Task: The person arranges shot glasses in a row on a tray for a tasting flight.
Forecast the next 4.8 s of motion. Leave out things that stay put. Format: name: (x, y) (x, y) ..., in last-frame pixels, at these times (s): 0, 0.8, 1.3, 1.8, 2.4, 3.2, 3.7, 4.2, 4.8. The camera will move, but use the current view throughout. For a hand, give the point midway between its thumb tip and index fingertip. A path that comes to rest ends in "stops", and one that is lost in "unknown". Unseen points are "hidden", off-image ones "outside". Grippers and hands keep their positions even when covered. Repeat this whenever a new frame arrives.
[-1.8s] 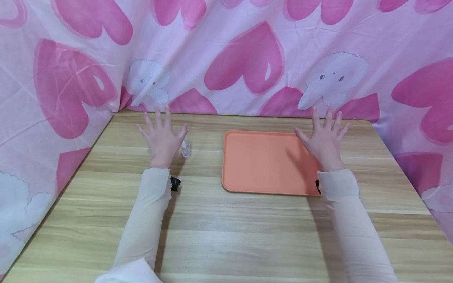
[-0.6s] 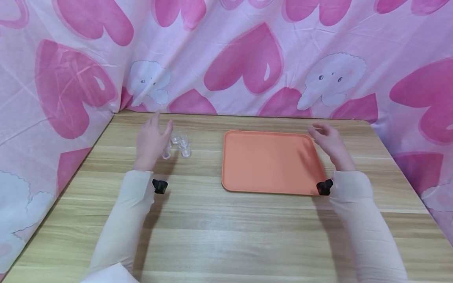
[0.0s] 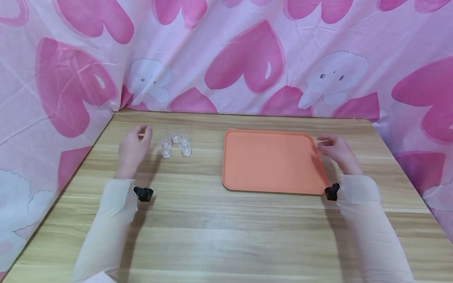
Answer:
orange plastic tray: (273, 161) (273, 161) (273, 161) (273, 161) (273, 161) (272, 160) (260, 158) (249, 156) (247, 155)
clear shot glass: (166, 150) (166, 150) (167, 149) (167, 149) (166, 151) (179, 146) (194, 148) (211, 148) (233, 146)
left hand: (148, 125) (159, 137) (164, 144) (164, 145) (164, 145) (179, 140) (196, 142) (212, 143) (235, 141)
right hand: (320, 142) (320, 157) (319, 158) (319, 157) (320, 157) (318, 157) (305, 153) (295, 151) (293, 150)

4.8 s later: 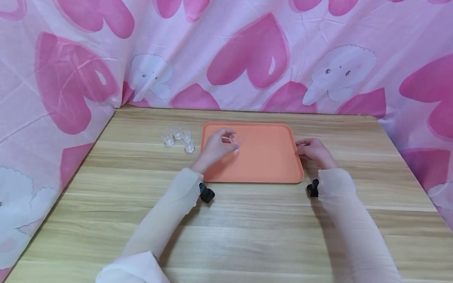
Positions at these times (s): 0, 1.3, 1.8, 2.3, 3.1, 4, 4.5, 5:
clear shot glass: (236, 144) (271, 150) stops
left hand: (238, 139) (276, 146) (278, 148) (278, 147) (239, 137) (183, 134) (187, 139) (188, 141)

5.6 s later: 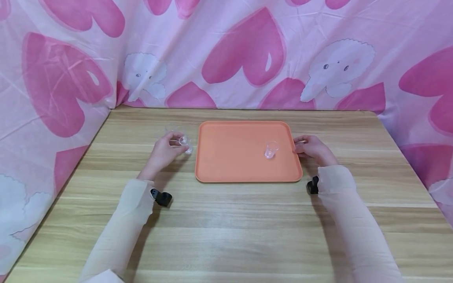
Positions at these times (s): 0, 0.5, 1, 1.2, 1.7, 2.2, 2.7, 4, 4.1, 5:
clear shot glass: (187, 145) (204, 143) (232, 147) (240, 148) (254, 149) (258, 150) stops
left hand: (185, 141) (204, 138) (233, 144) (243, 145) (258, 147) (262, 147) (260, 147) (161, 130) (158, 131) (160, 135)

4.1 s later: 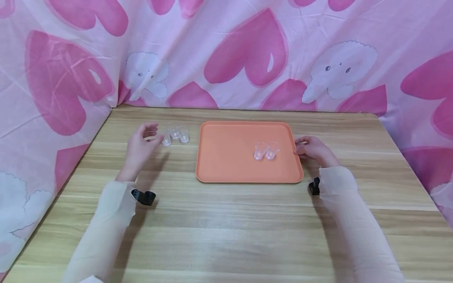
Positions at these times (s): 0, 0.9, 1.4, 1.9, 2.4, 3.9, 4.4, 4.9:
clear shot glass: (166, 139) (165, 139) (166, 139) (164, 139) (157, 135) (228, 142) (242, 147) (248, 151)
left hand: (159, 131) (161, 134) (162, 135) (160, 134) (153, 128) (229, 138) (245, 146) (251, 149)

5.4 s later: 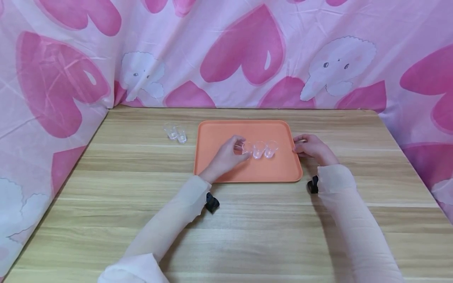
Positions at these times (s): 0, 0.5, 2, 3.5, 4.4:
clear shot glass: (171, 132) (171, 132) (171, 132) (165, 133) (168, 116)
left hand: (249, 147) (217, 137) (162, 127) (161, 128) (165, 112)

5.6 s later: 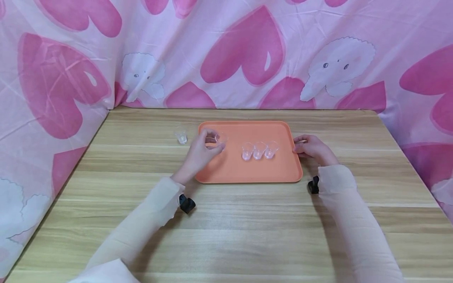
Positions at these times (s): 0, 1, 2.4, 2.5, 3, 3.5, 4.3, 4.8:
clear shot glass: (221, 143) (234, 152) stops
left hand: (222, 141) (235, 152) (236, 149) (234, 148) (209, 134) (178, 123) (176, 130) (179, 131)

